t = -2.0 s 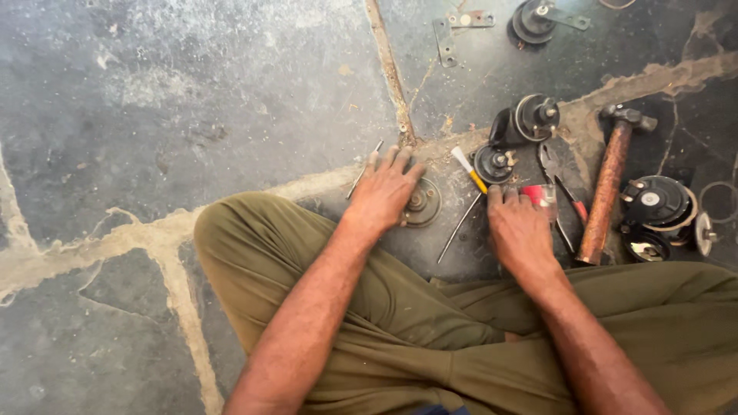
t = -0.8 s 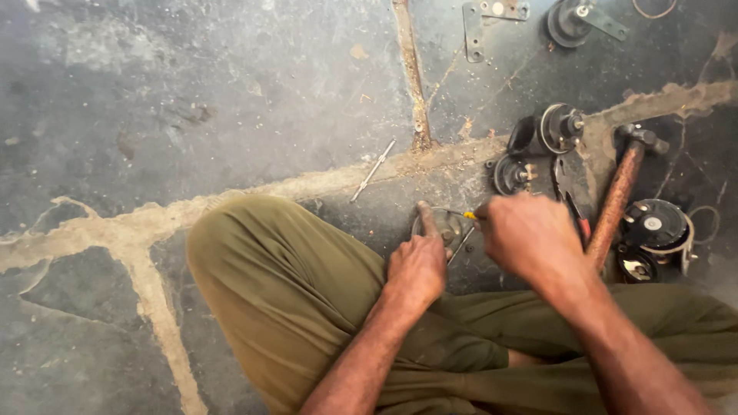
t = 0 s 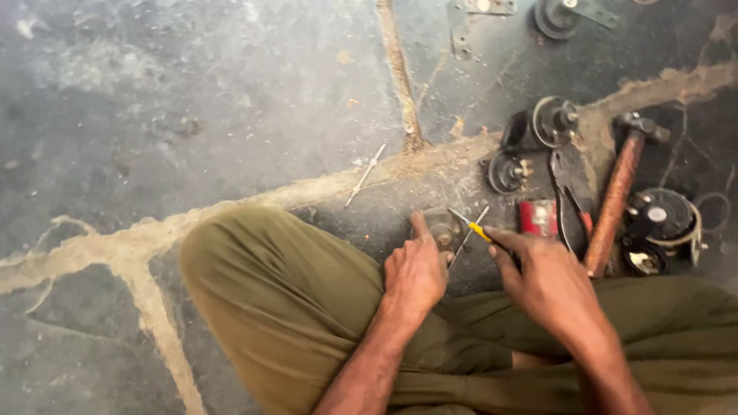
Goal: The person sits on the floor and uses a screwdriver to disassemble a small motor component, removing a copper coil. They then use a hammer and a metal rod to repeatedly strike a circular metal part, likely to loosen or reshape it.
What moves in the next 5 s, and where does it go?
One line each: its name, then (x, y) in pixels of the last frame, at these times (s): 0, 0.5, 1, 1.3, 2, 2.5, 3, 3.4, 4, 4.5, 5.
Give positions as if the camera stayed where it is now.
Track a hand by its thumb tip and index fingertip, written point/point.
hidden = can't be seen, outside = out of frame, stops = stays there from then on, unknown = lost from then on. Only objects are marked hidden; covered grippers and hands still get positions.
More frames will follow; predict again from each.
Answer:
yellow and black screwdriver: (484, 235) (467, 209) (473, 227) (496, 232) (468, 209) (468, 221) (490, 218) (491, 208) (471, 224) (492, 226) (479, 212)
left hand: (447, 254)/(412, 214) (444, 251)/(415, 204) (441, 243)/(420, 205) (442, 246)/(408, 203) (442, 232)/(421, 199) (445, 234)/(426, 200) (446, 240)/(430, 197) (446, 238)/(431, 200) (444, 234)/(429, 202) stops
right hand: (494, 253)/(492, 233) (472, 215)/(469, 207) (479, 252)/(478, 247) (502, 247)/(500, 230) (487, 214)/(487, 210) (479, 252)/(477, 230) (502, 227)/(500, 220) (504, 217)/(502, 212) (479, 250)/(482, 246) (504, 240)/(500, 228) (495, 224)/(498, 230)

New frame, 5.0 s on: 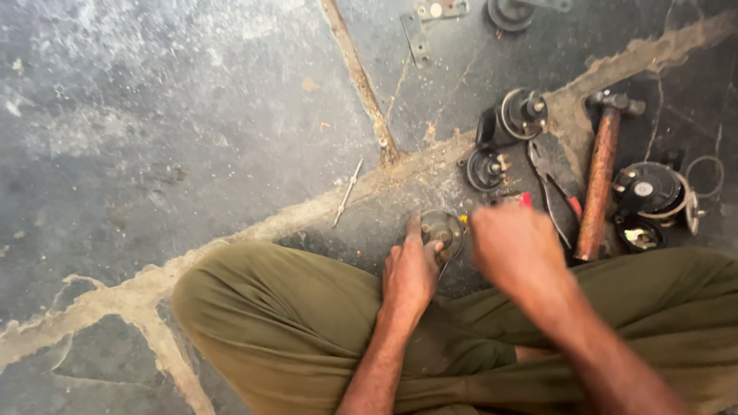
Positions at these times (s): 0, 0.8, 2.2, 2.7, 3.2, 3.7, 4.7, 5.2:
yellow and black screwdriver: (466, 219) (481, 234) (487, 232) (471, 224) (473, 220) (447, 230) (463, 203) (449, 220)
round metal horn disc with bracket: (439, 234) (437, 233) (437, 238) (438, 237) (439, 240) (438, 250) (440, 227) (429, 234)
right hand: (483, 229)/(487, 234) (489, 246)/(485, 233) (492, 248)/(493, 234) (481, 233)/(482, 221) (481, 230)/(485, 220) (448, 253)/(446, 228) (481, 203)/(484, 198) (468, 233)/(467, 217)

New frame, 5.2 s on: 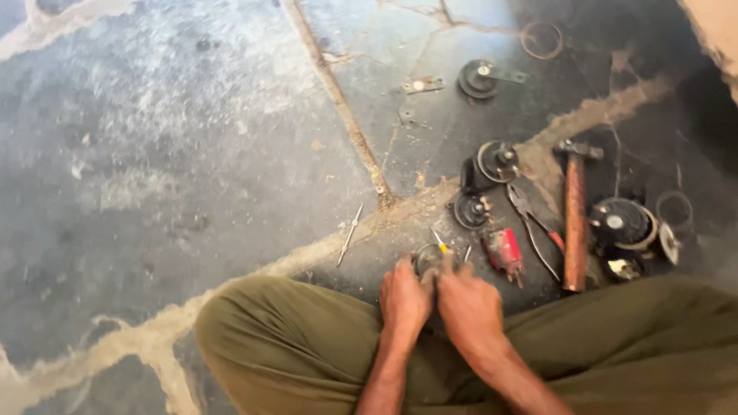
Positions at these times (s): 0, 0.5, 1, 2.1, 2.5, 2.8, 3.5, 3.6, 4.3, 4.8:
yellow and black screwdriver: (445, 251) (471, 247) hidden (458, 229) (447, 244) (461, 250) (459, 244) (460, 243) (482, 257) (458, 241)
round metal horn disc with bracket: (429, 265) (439, 262) (433, 271) (447, 271) (443, 268) (442, 271) (443, 266) (441, 264) (444, 270) (444, 270)
left hand: (442, 263)/(425, 251) (444, 267)/(415, 261) (442, 264)/(417, 250) (450, 272)/(420, 241) (449, 285)/(420, 252) (450, 285)/(418, 255) (450, 270)/(427, 272) (448, 269)/(428, 271) (448, 276)/(435, 279) (446, 275)/(430, 279)
right hand: (462, 262)/(461, 248) (477, 252)/(476, 244) (472, 237)/(473, 232) (463, 228)/(463, 217) (459, 246)/(465, 241) (470, 251)/(468, 241) (478, 244)/(481, 242) (480, 246)/(485, 245) (488, 266)/(489, 255) (474, 238)/(472, 236)

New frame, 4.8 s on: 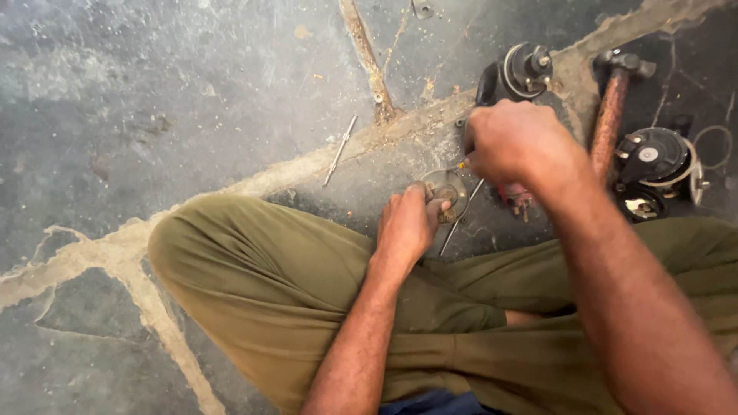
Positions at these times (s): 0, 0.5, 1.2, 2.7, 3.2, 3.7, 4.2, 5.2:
yellow and black screwdriver: (464, 163) (477, 192) (477, 185) (496, 186) stops
round metal horn disc with bracket: (444, 195) (443, 198) (428, 176) (434, 153) stops
dark metal rod: (460, 218) (460, 218) (460, 218) hidden (440, 150) (441, 152) (462, 147) (471, 167)
wooden-handled hammer: (609, 118) (609, 118) (609, 118) (609, 118) (594, 113) (596, 116) (592, 109) (568, 190)
left hand: (445, 201)/(427, 204) (442, 201)/(428, 196) (415, 168)/(414, 97) (446, 192)/(460, 179) (445, 170)/(438, 158) (450, 158)/(435, 147) (434, 164)/(447, 141) (444, 172)/(454, 158)
right hand: (484, 160)/(482, 157) (486, 203)/(489, 199) (488, 214)/(474, 191) (540, 174)/(555, 167) (578, 125)/(617, 106) (569, 130)/(618, 100) (565, 127)/(617, 95) (556, 220)/(596, 169)

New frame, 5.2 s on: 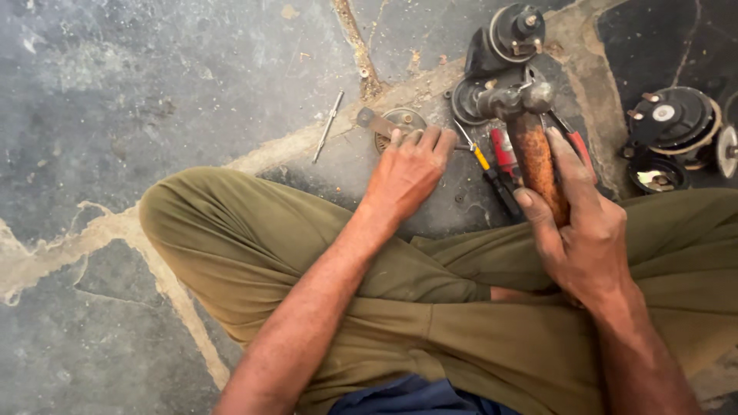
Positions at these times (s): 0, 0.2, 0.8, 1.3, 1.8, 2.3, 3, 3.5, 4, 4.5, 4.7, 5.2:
dark metal rod: (458, 148) (450, 141) (445, 137) (441, 134) (438, 139) (433, 136) (421, 103) (422, 106) (422, 124) (429, 118) stops
wooden-handled hammer: (534, 161) (538, 173) (502, 175) (551, 157) (589, 182) (543, 175) (528, 176) (529, 173) (513, 178) (544, 198) (484, 185) (539, 205)
left hand: (431, 153)/(441, 139) (427, 151)/(439, 137) (432, 146)/(438, 135) (427, 150)/(439, 139) (428, 150)/(435, 139) (430, 146)/(429, 138) (430, 116)/(418, 111) (431, 120)/(418, 116) (427, 126)/(421, 117) (419, 131)/(423, 119) (425, 129)/(424, 122) (427, 134)/(423, 128)
right hand: (524, 194)/(559, 137) (522, 208)/(562, 141) (498, 206)/(532, 132) (530, 209)/(582, 145) (526, 206)/(582, 132) (528, 200)/(568, 137) (514, 198)/(545, 140) (517, 194)/(546, 140) (507, 208)/(553, 148) (497, 208)/(537, 157) (480, 218)/(511, 165) (495, 218)/(531, 166)

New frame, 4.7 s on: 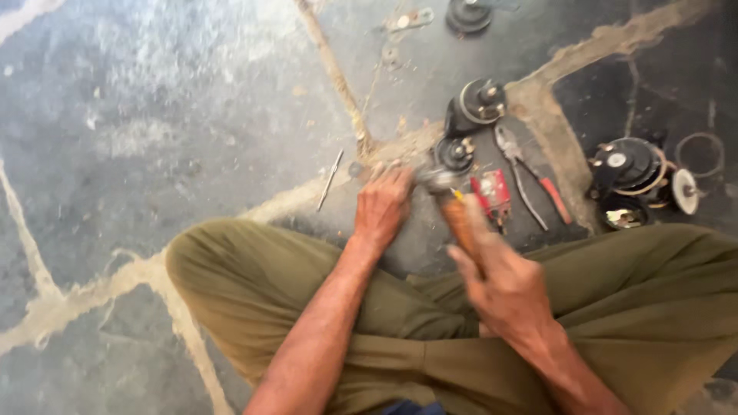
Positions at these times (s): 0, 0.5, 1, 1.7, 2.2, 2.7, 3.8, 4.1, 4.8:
dark metal rod: (415, 171) (414, 175) (411, 171) (407, 167) (419, 177) (463, 199) (405, 199) (402, 201) (421, 193)
wooden-handled hammer: (460, 225) (505, 240) (442, 210) (495, 162) (530, 127) (516, 151) stops
left hand: (411, 180)/(409, 174) (413, 183)/(409, 179) (412, 182)/(408, 172) (412, 179)/(406, 168) (425, 188)/(418, 177) (430, 206)/(418, 185) (394, 179)/(357, 157) (396, 184)/(355, 149) (408, 199)/(413, 185)
right hand: (460, 254)/(479, 206) (469, 252)/(492, 205) (452, 241)/(469, 188) (472, 184)/(499, 146) (512, 150)/(546, 126) (466, 189)/(467, 187) (425, 200)/(423, 192) (420, 199)/(423, 191) (418, 196)/(419, 186)

